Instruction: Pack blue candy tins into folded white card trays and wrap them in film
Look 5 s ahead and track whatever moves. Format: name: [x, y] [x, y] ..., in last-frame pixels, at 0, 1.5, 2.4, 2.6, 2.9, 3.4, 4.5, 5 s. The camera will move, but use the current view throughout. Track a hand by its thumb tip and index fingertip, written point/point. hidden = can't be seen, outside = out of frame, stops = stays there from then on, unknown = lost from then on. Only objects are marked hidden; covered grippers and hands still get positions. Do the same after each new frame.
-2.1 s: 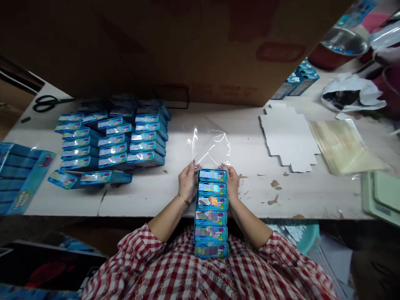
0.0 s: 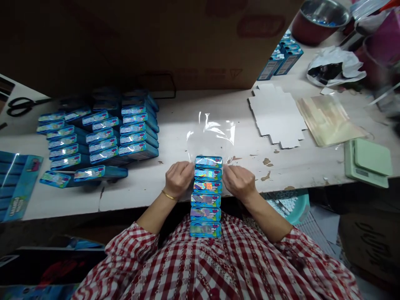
card tray of blue candy tins: [207, 197] [204, 204] [204, 183] [205, 181] [204, 175] [201, 182] [200, 189] [201, 182]
clear plastic film bag: [211, 143] [205, 167] [203, 158] [204, 156] [202, 155] [199, 166] [198, 176] [199, 171]
left hand: [192, 171]/[195, 168] [189, 196]/[186, 200] [189, 174]/[190, 175] [189, 173]/[190, 175] [188, 168]/[189, 170] [186, 174]/[187, 175] [182, 188]/[182, 184] [196, 176]/[194, 169]
right hand: [224, 172]/[221, 170] [221, 195]/[224, 201] [220, 170]/[220, 174] [223, 169]/[221, 171] [219, 163]/[216, 163] [218, 170]/[216, 168] [209, 185]/[203, 176] [216, 170]/[214, 170]

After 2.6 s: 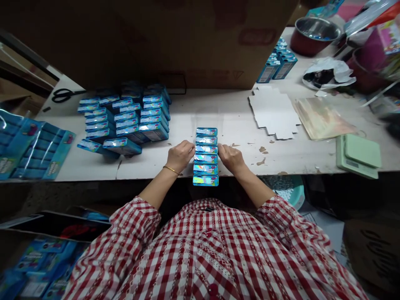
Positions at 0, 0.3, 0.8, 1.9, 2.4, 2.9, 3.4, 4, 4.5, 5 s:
card tray of blue candy tins: [206, 157] [206, 153] [203, 158] [202, 160] [203, 157] [202, 160] [201, 154] [199, 145] [198, 138] [197, 130]
clear plastic film bag: [207, 136] [205, 135] [202, 143] [201, 148] [202, 147] [202, 151] [201, 147] [198, 141] [198, 136] [197, 130]
left hand: [194, 148]/[194, 150] [193, 144]/[193, 147] [191, 148]/[192, 150] [187, 156]/[187, 155] [199, 149]/[198, 144] [196, 152]/[196, 151] [194, 153]/[195, 154] [183, 150]/[181, 147] [186, 156]/[187, 158] [187, 157]/[186, 159]
right hand: [222, 148]/[221, 152] [219, 143]/[217, 144] [218, 148]/[217, 148] [210, 156]/[205, 150] [216, 147]/[215, 150] [210, 194]/[206, 191] [203, 188]/[197, 185] [199, 177]/[196, 176] [200, 170]/[195, 169] [198, 164]/[193, 164]

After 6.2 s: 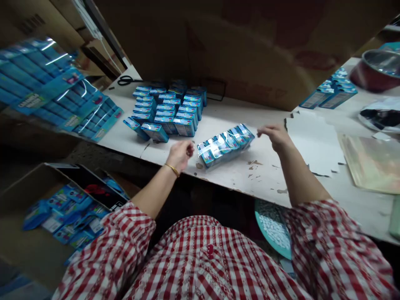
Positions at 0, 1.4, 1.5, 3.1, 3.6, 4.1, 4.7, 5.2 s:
card tray of blue candy tins: [225, 145] [232, 156] [233, 156] outside outside outside hidden hidden
clear plastic film bag: [225, 145] [233, 156] [233, 156] outside outside outside hidden hidden
white card tray blank: [314, 142] [314, 142] [314, 142] [314, 142] [314, 142] [314, 142] [314, 142] [331, 143]
left hand: [194, 137]/[190, 142] [201, 152]/[199, 157] [201, 152]/[199, 156] outside outside outside [224, 193]/[225, 192] [224, 193]/[223, 190]
right hand: [254, 129]/[257, 135] [261, 159]/[255, 163] [262, 159]/[256, 163] [68, 1]/[93, 18] unknown

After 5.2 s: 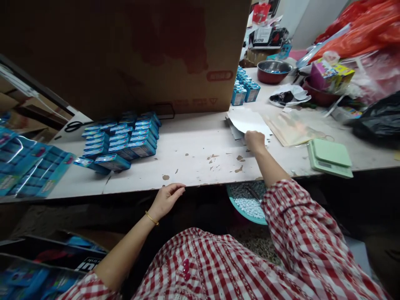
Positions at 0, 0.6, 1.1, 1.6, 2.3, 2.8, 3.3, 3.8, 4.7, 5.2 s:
white card tray blank: [249, 122] [195, 171] [182, 163] [182, 160] [186, 155] [185, 155] [182, 156] [181, 156] [184, 159] [176, 191]
left hand: [184, 188]/[186, 187] [176, 192]/[181, 189] [181, 179]/[180, 184] [186, 176]/[185, 178] [188, 173]/[188, 177] [186, 176]/[187, 176] [191, 178]/[189, 178] [188, 177]/[189, 177] [171, 170]/[165, 160] [160, 177]/[163, 169]
right hand: [247, 136]/[246, 139] [211, 197]/[204, 187] [195, 175]/[196, 179] [190, 186]/[187, 180] [198, 181]/[192, 169] [193, 181]/[192, 163] [196, 180]/[192, 165] [196, 178]/[193, 162] [175, 186]/[177, 186] [172, 224]/[174, 222]

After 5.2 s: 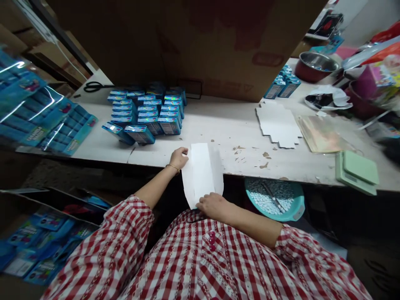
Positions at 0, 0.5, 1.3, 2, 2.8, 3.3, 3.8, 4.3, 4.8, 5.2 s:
white card tray blank: [202, 174] [200, 184] [202, 185] [199, 187] [199, 185] [198, 184] [198, 185] [209, 159] [212, 156] [211, 155]
left hand: [186, 157]/[189, 150] [189, 160]/[195, 158] [199, 160]/[196, 151] [200, 161]/[195, 155] [198, 160]/[196, 156] [193, 160]/[194, 156] [191, 158]/[193, 157] [192, 188]/[196, 178] [196, 179]/[194, 169] [199, 174]/[199, 171]

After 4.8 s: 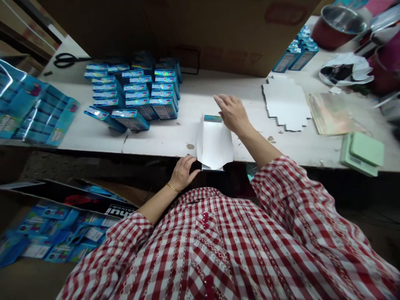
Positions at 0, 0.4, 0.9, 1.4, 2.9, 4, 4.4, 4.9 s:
white card tray blank: [214, 143] [213, 142] [211, 138] [211, 136] [213, 131] [210, 130] stops
left hand: [197, 168]/[195, 158] [200, 163]/[200, 159] [210, 159]/[209, 157] [210, 156]/[208, 159] unknown
right hand: [221, 118]/[215, 104] [227, 166]/[222, 166] [221, 156]/[220, 158] [220, 158]/[218, 158] [222, 151]/[218, 149] [220, 156]/[213, 151] [215, 151]/[210, 151] [211, 151]/[211, 154]

